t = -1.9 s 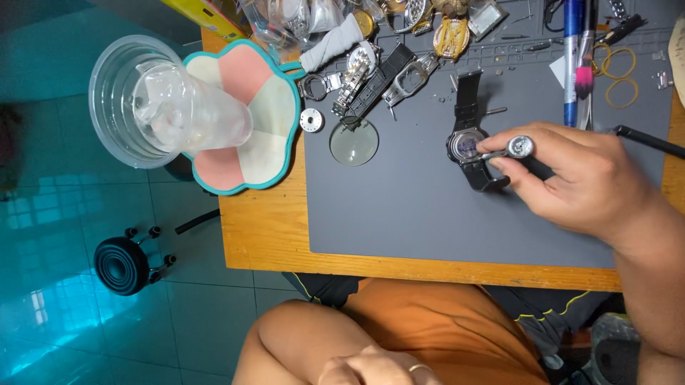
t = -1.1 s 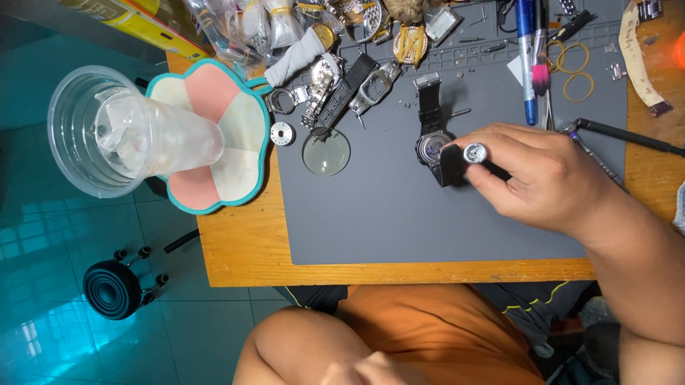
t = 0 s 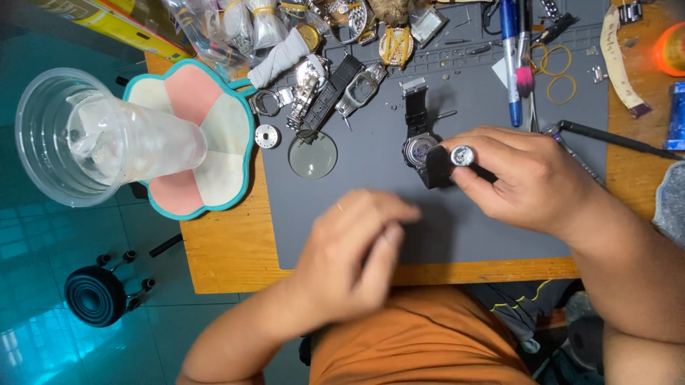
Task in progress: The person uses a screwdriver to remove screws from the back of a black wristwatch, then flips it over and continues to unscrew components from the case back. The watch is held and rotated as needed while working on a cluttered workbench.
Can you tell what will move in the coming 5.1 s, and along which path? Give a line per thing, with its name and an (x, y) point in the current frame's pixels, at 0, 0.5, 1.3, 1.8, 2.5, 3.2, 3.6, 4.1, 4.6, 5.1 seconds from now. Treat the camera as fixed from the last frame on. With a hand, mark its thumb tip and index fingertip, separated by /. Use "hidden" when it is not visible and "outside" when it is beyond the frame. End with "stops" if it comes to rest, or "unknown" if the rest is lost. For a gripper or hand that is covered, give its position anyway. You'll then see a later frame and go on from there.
black wristwatch: (422, 151) (417, 143) (414, 140) (409, 140) stops
silver precision screwdriver with purple band: (457, 156) (451, 158) (455, 152) (443, 154) (442, 149) (445, 151) (445, 155) (448, 158) (439, 150) (444, 153)
round metal watch case back: (422, 150) (418, 143) (414, 139) (409, 139) stops
left hand: (393, 232)/(417, 220) (417, 171)/(418, 133) (432, 182)/(415, 144) (426, 181)/(409, 148) (426, 180)/(408, 147) (425, 181)/(410, 145) (425, 180)/(408, 146) stops
right hand: (457, 161)/(448, 151) (444, 158)/(435, 152) (443, 158)/(435, 145) (424, 163)/(425, 146) (428, 157)/(426, 138) (434, 157)/(424, 135) (426, 163)/(430, 123) (425, 161)/(419, 148) stops

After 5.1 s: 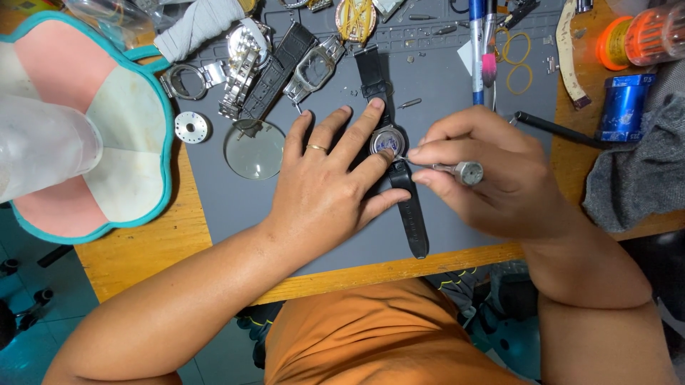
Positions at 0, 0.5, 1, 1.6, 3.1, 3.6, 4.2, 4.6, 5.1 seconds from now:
silver precision screwdriver with purple band: (442, 167) (438, 166) (451, 170) (445, 166) (445, 156) (448, 162) (465, 154) (453, 157) (460, 153)
right hand: (422, 178)/(417, 156) (420, 174)/(417, 160) (421, 174)/(418, 155) (424, 170)/(420, 156) (431, 167)/(418, 146) (430, 173)/(424, 149) (438, 164)/(437, 144) (433, 165)/(431, 146) (436, 160)/(435, 142)

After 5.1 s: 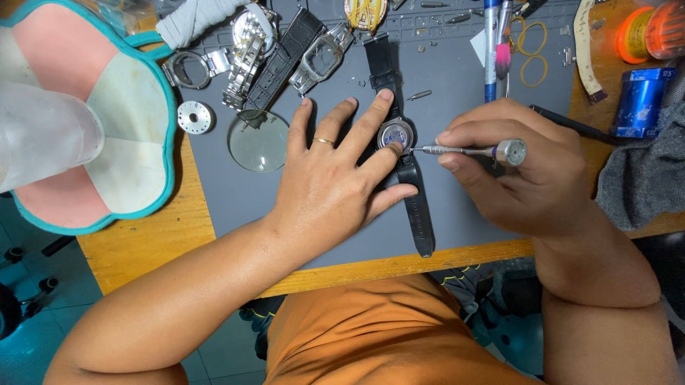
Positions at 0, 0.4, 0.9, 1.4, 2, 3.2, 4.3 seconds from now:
silver precision screwdriver with purple band: (472, 151) (505, 74) (482, 57) (499, 40) (495, 44) (482, 43) (479, 53)
right hand: (447, 157)/(445, 139) (474, 67)/(491, 56) (459, 52)/(474, 42) (483, 33)/(494, 29) (480, 39)/(493, 32) (446, 36)/(456, 41) (443, 46)/(448, 44)

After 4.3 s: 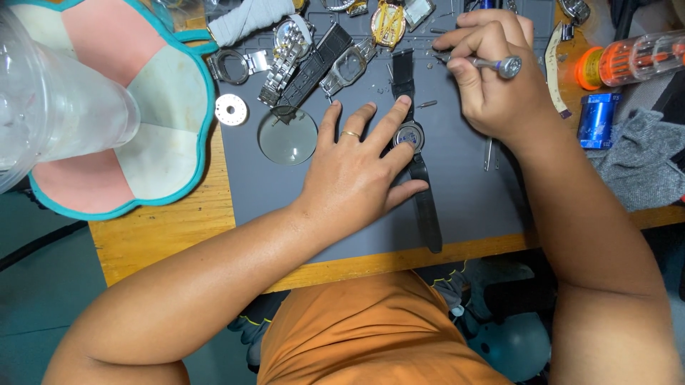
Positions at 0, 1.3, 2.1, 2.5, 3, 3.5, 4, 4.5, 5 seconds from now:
silver precision screwdriver with purple band: (482, 63) (514, 39) (473, 117) (461, 119) (454, 120) (445, 121) (441, 118) (431, 118) (434, 113)
left hand: (423, 184)/(400, 154) (428, 187)/(406, 153) (426, 177)/(406, 150) (422, 179)/(399, 154) (418, 180)/(399, 150) (418, 179)/(397, 149) (419, 176)/(400, 143) (419, 176)/(404, 139) (420, 175)/(404, 138)
right hand: (453, 56)/(456, 56) (498, 34)/(475, 47) (446, 120)/(443, 115) (434, 127)/(427, 118) (426, 125)/(421, 119) (407, 130)/(421, 116) (405, 118)/(412, 113) (411, 124)/(424, 74) (418, 123)/(441, 79)

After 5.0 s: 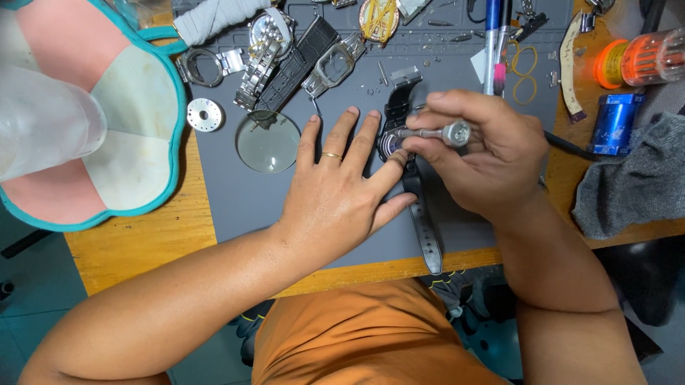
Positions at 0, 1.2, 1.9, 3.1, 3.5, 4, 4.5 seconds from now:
left hand: (414, 194)/(397, 156) (417, 195)/(399, 156) (417, 195)/(399, 157) (395, 204)/(403, 152) (389, 198)/(402, 153) stops
right hand: (411, 143)/(437, 96) (421, 145)/(442, 105) (431, 140)/(432, 108) (414, 153)/(422, 130) (417, 154)/(426, 117) (414, 153)/(431, 114) (412, 149)/(433, 108)

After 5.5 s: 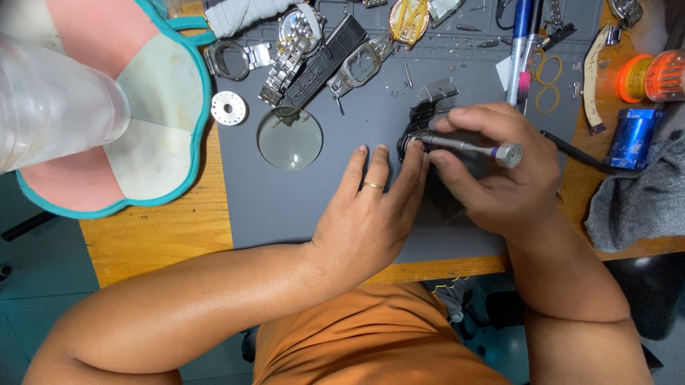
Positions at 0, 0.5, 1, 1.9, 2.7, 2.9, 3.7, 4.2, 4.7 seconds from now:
black wristwatch: (416, 143) (417, 143) (418, 141) (438, 146) (437, 150) (437, 151) (446, 148) (459, 154) (447, 151)
silver precision screwdriver with purple band: (468, 147) (477, 145) (493, 144) (543, 71) (533, 73) (556, 72) (495, 154) (483, 144) (483, 144)
round metal watch case back: (417, 141) (418, 141) (420, 140) (432, 146) (430, 148) (430, 149) (438, 148) (457, 153) (446, 151)
left hand: (406, 200)/(426, 156) (406, 198)/(426, 155) (407, 197)/(427, 154) (427, 212)/(441, 169) (425, 214)/(444, 165) (426, 215)/(443, 166) (442, 215)/(453, 167) (451, 182)/(460, 144) (455, 192)/(453, 120)
right hand: (440, 149)/(456, 116) (437, 141)/(455, 127) (460, 142)/(483, 120) (519, 62)/(521, 55) (516, 69)/(494, 56) (536, 64)/(508, 54) (490, 158)/(510, 160) (476, 178)/(477, 168) (453, 175)/(457, 150)

